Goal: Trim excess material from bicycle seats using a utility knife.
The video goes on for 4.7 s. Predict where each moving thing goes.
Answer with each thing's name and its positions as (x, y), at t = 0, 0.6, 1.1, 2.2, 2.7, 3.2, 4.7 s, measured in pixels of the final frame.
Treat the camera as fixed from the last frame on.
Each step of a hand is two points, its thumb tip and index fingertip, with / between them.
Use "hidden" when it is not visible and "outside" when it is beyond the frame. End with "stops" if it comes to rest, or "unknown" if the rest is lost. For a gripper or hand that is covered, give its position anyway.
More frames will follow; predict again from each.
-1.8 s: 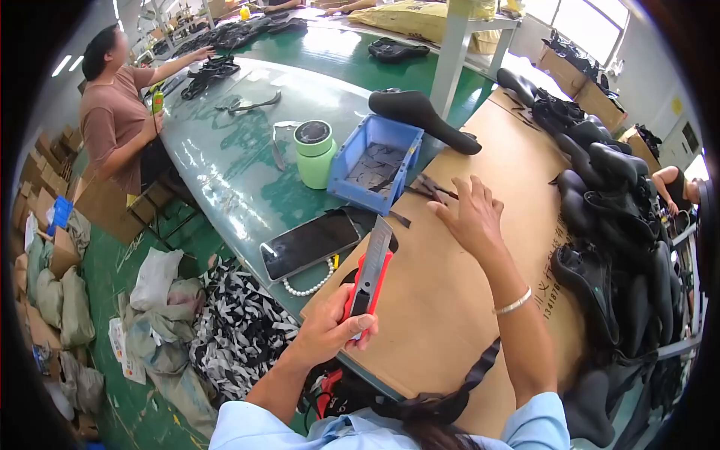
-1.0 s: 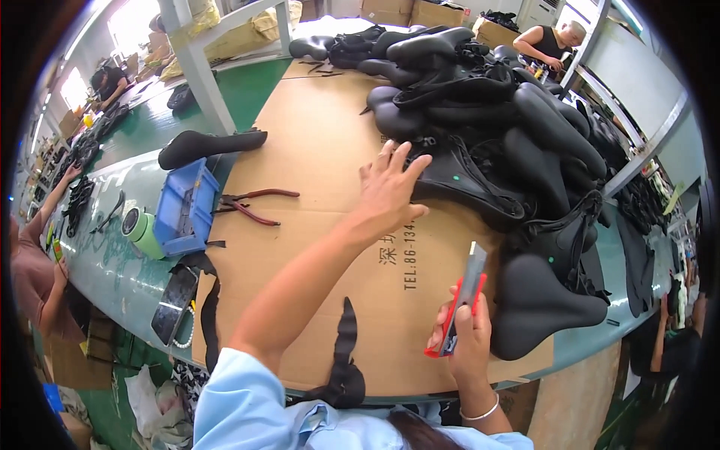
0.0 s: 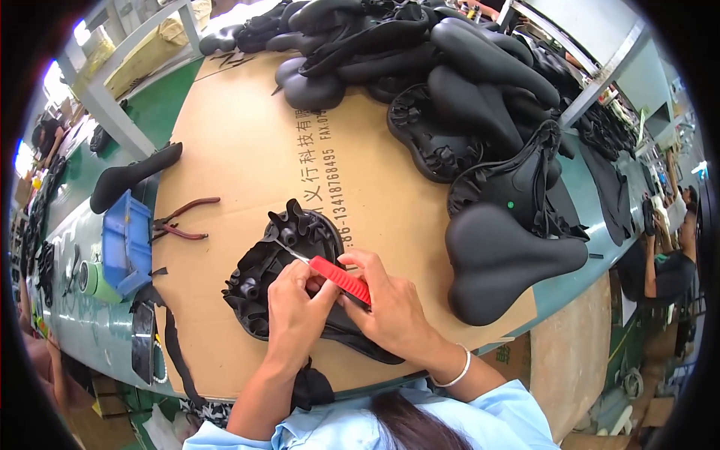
red utility knife: (335, 277) (372, 288) (422, 353) (428, 344) (395, 334) (384, 337) (384, 345)
black bicycle seat: (302, 276) (313, 274) (304, 276) (326, 263) (314, 301) (315, 298) (297, 319)
left hand: (334, 278)/(325, 282) (335, 284)/(324, 289) (316, 289)/(311, 285) (324, 312)/(320, 308) (337, 287)/(327, 283) (337, 279)/(329, 278) (333, 343)/(328, 349)
right hand: (344, 296)/(350, 253) (388, 319)/(377, 272) (434, 374)/(420, 336) (451, 358)/(405, 340) (404, 340)/(398, 298) (393, 335)/(386, 296) (399, 372)/(382, 328)

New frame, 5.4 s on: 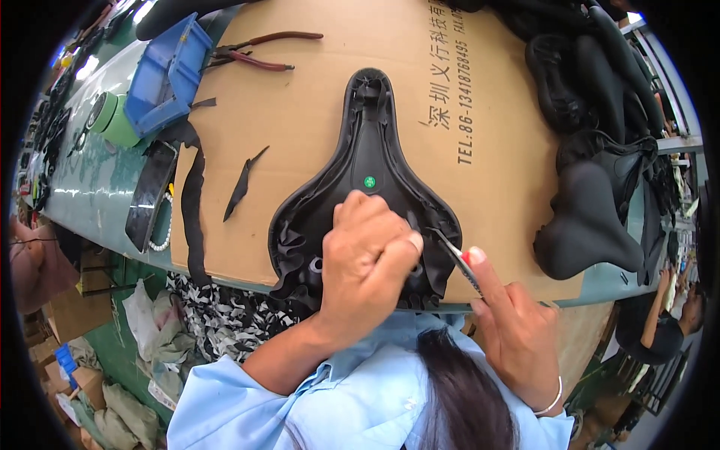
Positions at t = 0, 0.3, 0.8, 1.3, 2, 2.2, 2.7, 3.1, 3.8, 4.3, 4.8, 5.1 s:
red utility knife: (464, 264) (470, 267) (458, 186) (449, 231) (454, 251) (460, 234) (465, 189) (497, 260) (543, 143) (504, 203) (508, 207) (488, 166)
black bicycle seat: (367, 202) (355, 198) (338, 170) (359, 180) (347, 157) (343, 155) (384, 268) (394, 273) (414, 210) outside stops
black bicycle seat: hidden hidden hidden hidden hidden hidden hidden hidden outside outside (476, 18) (403, 148)
long black trim strip: hidden (398, 204) (434, 109) (490, 18) (407, 96) (401, 98) (371, 79) (367, 28) (285, 151) stops
left hand: (416, 244)/(401, 257) (392, 211)/(401, 211) (431, 99)/(415, 113) outside (394, 46)/(377, 65) (373, 27)/(369, 47) (373, 45)/(375, 117) (375, 40)/(387, 78) (396, 172)/(388, 154) outside (439, 66)/(416, 33) (460, 281)/(434, 250)
right hand: (481, 308)/(477, 250) (481, 301)/(489, 250) (463, 213)/(464, 163) (451, 255)/(467, 200) (454, 274)/(463, 223) (467, 258)/(480, 202) (489, 212)/(462, 166) (503, 294)/(510, 235) (496, 183)/(554, 130) (484, 215)/(499, 194) (483, 216)/(499, 194) (472, 197)/(485, 169)

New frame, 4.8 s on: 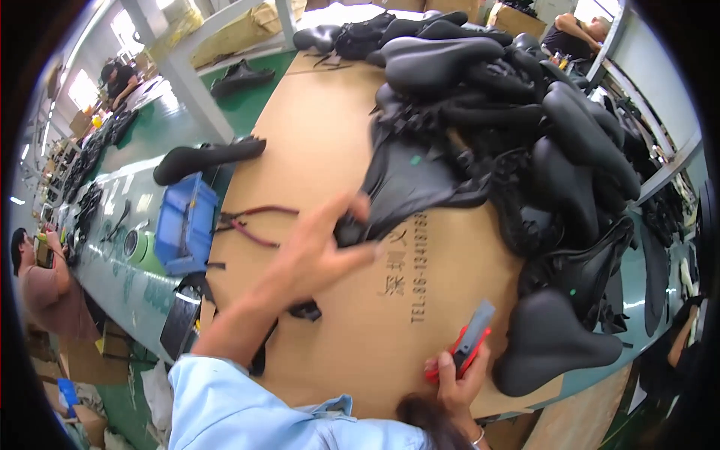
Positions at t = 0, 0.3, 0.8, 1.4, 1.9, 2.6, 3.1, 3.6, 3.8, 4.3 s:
red utility knife: (465, 343) (438, 318) (456, 358) (441, 388) (428, 434) (455, 387) (424, 383) (504, 375) (444, 394) (411, 421)
black bicycle seat: (419, 180) (368, 310) (366, 318) (364, 321) (370, 345) (381, 312) (371, 307) (372, 308) (377, 324) (375, 326)
left hand: (379, 254)/(363, 218) (405, 412)/(391, 388) (407, 331)/(396, 331) (402, 357)/(389, 357) (343, 325)/(349, 317) (363, 391)/(372, 373) (369, 344)/(369, 337) (401, 351)/(396, 346) (415, 339)/(409, 333) (414, 306)/(411, 301)
right hand: (439, 355)/(458, 331) (421, 347)/(438, 319) (452, 374)/(469, 339) (446, 403)/(442, 370) outside/(438, 423) (420, 408)/(469, 367) (436, 404)/(413, 381) (490, 400)/(506, 360) (452, 402)/(461, 362) (417, 433)/(417, 391)

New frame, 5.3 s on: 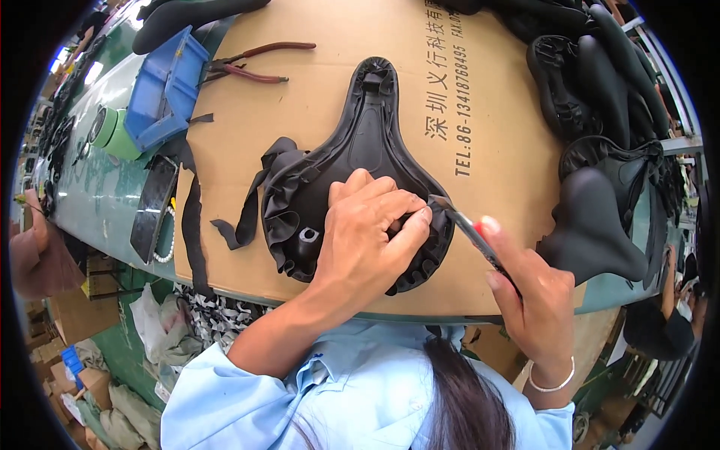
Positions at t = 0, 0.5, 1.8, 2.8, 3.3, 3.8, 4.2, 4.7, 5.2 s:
red utility knife: (472, 234) (462, 262) (478, 174) (452, 247) (457, 213) (490, 206) (467, 218) (480, 293) (517, 193)
black bicycle seat: (362, 186) (364, 187) (349, 196) (349, 186) (340, 158) (365, 148) (381, 281) (402, 274) (405, 249)
long black trim strip: hidden (398, 205) (462, 108) (406, 65) (405, 140) (396, 103) (363, 103) (233, 44) (271, 116)
left hand: (422, 217)/(415, 213) (377, 192)/(392, 190) (489, 80)/(459, 98) (405, 23)/(402, 31) (415, 130)/(401, 122) (356, 57)/(354, 86) (330, 31)/(356, 95) outside (378, 210)/(378, 155)
right hand: (493, 272)/(486, 216) (474, 301)/(482, 247) (485, 207)/(482, 157) (452, 272)/(464, 217) (456, 234)/(456, 182) (491, 228)/(491, 179) (495, 247)/(467, 195) (476, 320)/(501, 273) (459, 238)/(512, 170)

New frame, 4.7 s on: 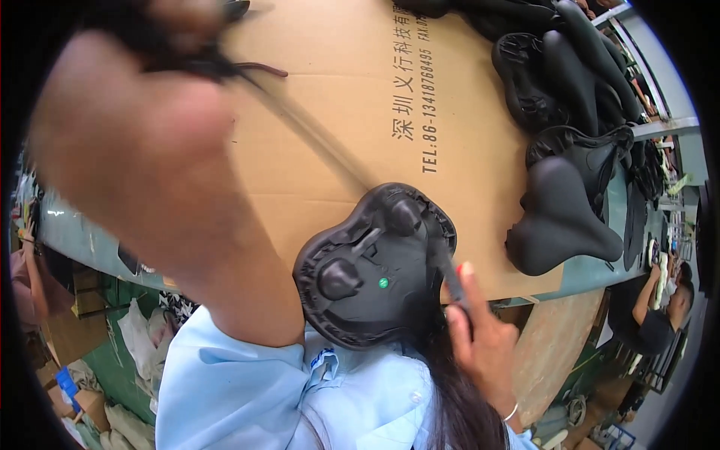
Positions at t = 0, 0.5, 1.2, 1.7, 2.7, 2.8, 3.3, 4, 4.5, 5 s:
red utility knife: (453, 283) (482, 188) (469, 230) (506, 233) (458, 209) (442, 198) (436, 231) (469, 234) (437, 247) (488, 236)
black bicycle seat: (380, 272) (380, 247) outside outside hidden hidden hidden hidden hidden hidden
black bicycle seat: outside outside outside (380, 52) (359, 153) (353, 156) (352, 156) (365, 167) (356, 159) (342, 169)
long black trim strip: (214, 62) (248, 128) stops
left hand: outside/(170, 11) (351, 211)/(349, 160) outside (314, 11)/(329, 34) (394, 169)/(383, 172) (390, 172)/(379, 175) (397, 187)/(389, 186) (359, 223)/(362, 200) (362, 186)/(361, 177) (402, 219)/(395, 210)
right hand: (452, 309)/(472, 263) (428, 232)/(476, 166) (447, 242)/(457, 225) (486, 235)/(500, 218) (450, 235)/(470, 192) (444, 223)/(459, 172) (451, 258)/(444, 209) (434, 268)/(488, 211) (455, 276)/(421, 234) (518, 253)/(470, 230)

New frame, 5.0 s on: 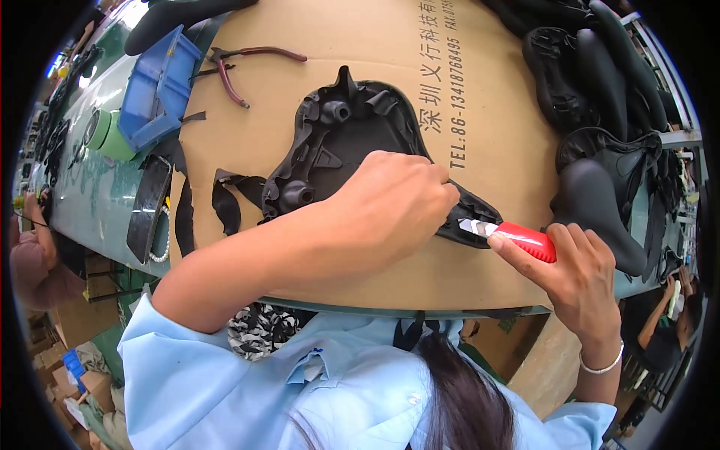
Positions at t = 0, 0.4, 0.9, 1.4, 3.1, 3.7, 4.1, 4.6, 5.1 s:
red utility knife: (518, 238) (526, 225) (450, 280) (477, 168) (469, 231) (454, 226) (460, 219) (452, 246) (444, 206)
black bicycle seat: (366, 157) (374, 174) (381, 166) (393, 188) (381, 189) (357, 200) (343, 178) (343, 167) (328, 271)
long black trim strip: hidden hidden hidden hidden (456, 123) (440, 137) (411, 177) (400, 128) (338, 122)
left hand: (428, 215)/(421, 205) (443, 185)/(433, 174) (462, 118)/(458, 119) (376, 160)/(363, 149) (448, 69)/(439, 94) (457, 97)/(435, 108) (404, 169)/(403, 157) (365, 74)/(352, 90) (353, 74)/(328, 116)
right hand: (546, 258)/(499, 230) (537, 255)/(522, 212) (467, 278)/(455, 225) (459, 190)/(466, 162) (463, 268)/(480, 210) (449, 249)/(462, 194) (482, 245)/(459, 193) (457, 276)/(468, 222) (471, 233)/(440, 184)

